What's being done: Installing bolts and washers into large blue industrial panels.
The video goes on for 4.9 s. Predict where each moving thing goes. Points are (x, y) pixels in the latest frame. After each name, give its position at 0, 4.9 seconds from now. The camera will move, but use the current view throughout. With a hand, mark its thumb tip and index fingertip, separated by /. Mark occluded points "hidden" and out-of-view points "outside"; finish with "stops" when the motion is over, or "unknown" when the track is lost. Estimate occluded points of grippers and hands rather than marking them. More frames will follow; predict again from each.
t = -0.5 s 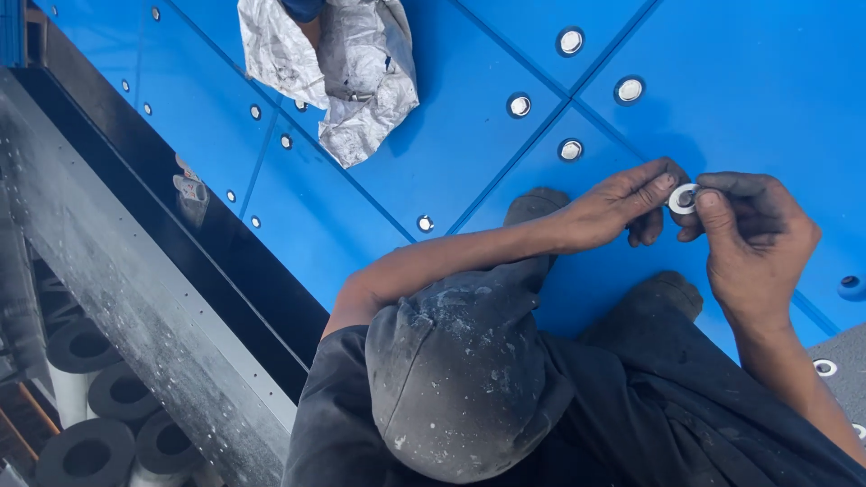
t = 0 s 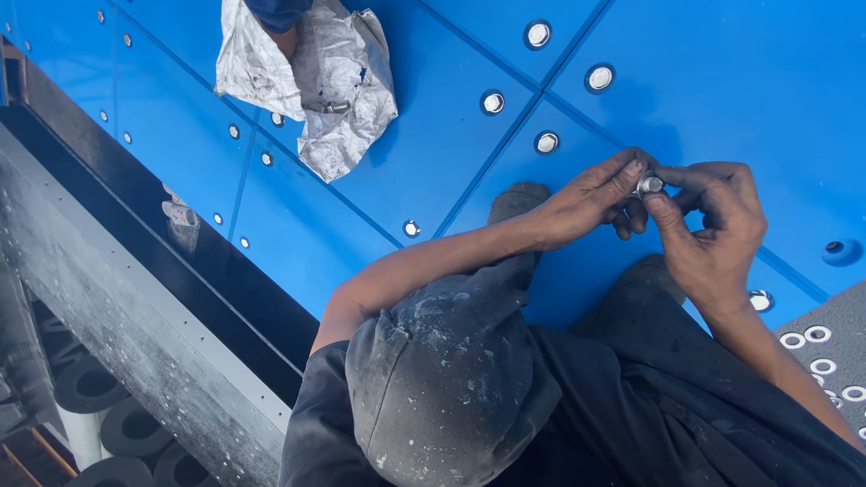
silver hex bolt: (651, 185) outside

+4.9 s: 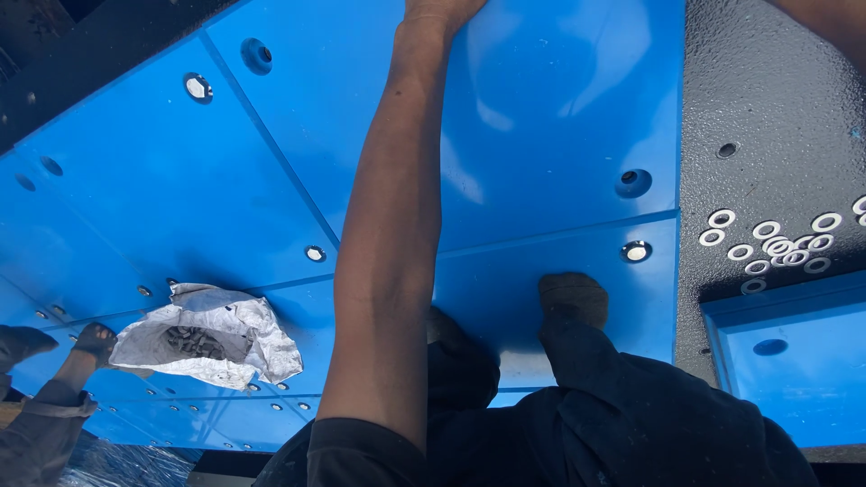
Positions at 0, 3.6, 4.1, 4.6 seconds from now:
silver hex bolt with washer: hidden hidden (488, 190) (510, 257)

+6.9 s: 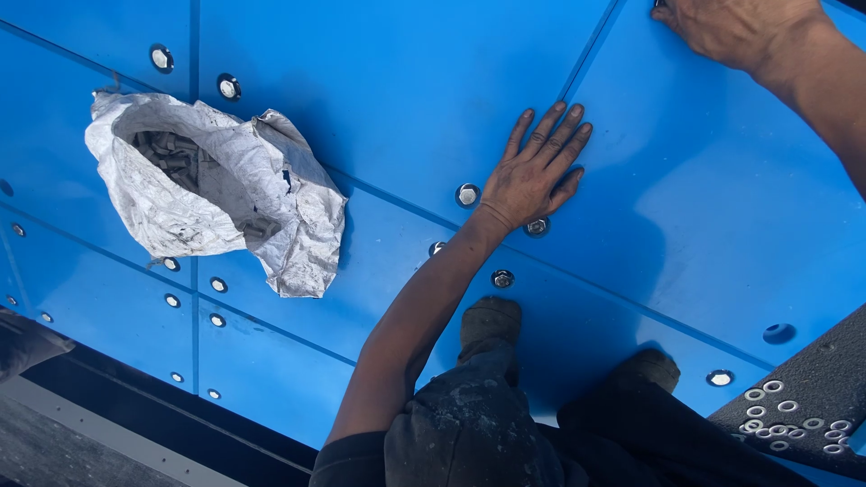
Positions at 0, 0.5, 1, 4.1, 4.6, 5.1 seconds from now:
silver hex bolt: hidden hidden hidden (616, 301) (696, 403) (699, 418)
flat silver washer: hidden hidden hidden hidden (731, 411) (704, 414)
left hand: (580, 176)/(589, 128) (578, 174)/(589, 127) (579, 171)/(590, 125) (605, 310)/(624, 280) (690, 425)/(697, 387) (693, 437)/(689, 378)

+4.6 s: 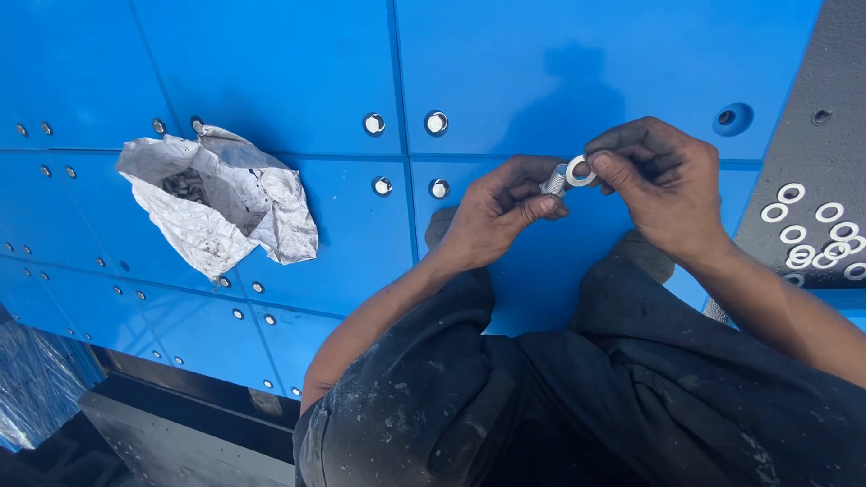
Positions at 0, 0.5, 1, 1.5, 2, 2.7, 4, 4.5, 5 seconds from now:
silver hex bolt: (555, 183) (563, 196) (527, 158) (548, 120) (545, 123) (733, 218) (812, 102) (759, 81) (756, 86)
flat silver washer: (580, 170) (566, 190) (516, 164) (551, 119) (623, 157) (741, 219) (819, 103) (756, 82) (753, 86)
left hand: (549, 203)/(559, 170) (567, 217)/(550, 166) (517, 180)/(523, 111) (484, 137)/(509, 119) (488, 123)/(506, 114) (423, 94)/(432, 83) (692, 154)/(695, 144) (681, 160)/(682, 161) (674, 164)/(679, 164)
right hand: (595, 158)/(594, 147) (580, 181)/(577, 172) (530, 169)/(524, 155) (588, 134)/(589, 120) (591, 151)/(602, 117) (723, 231)/(752, 220) (806, 115)/(843, 94) (759, 94)/(770, 72) (775, 97)/(770, 78)

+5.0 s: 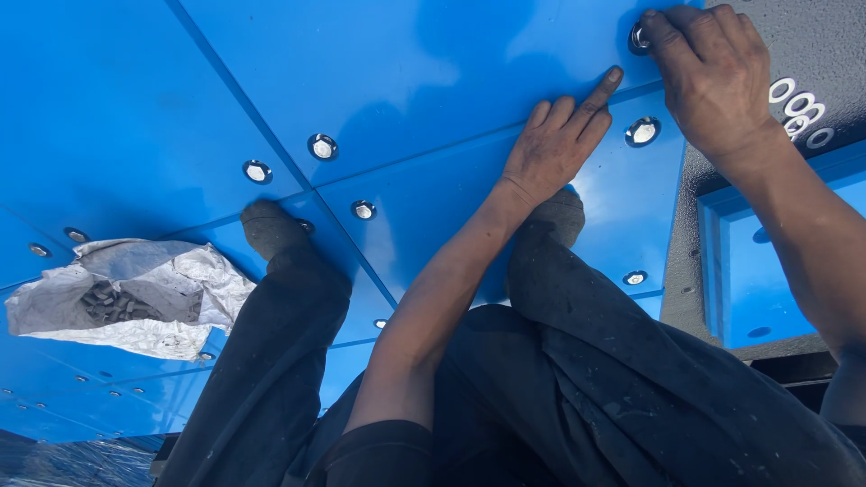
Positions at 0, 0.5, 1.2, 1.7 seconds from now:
right hand: (666, 44)/(654, 24) (658, 41)/(668, 19) (667, 53)/(650, 12) (637, 50)/(674, 41)

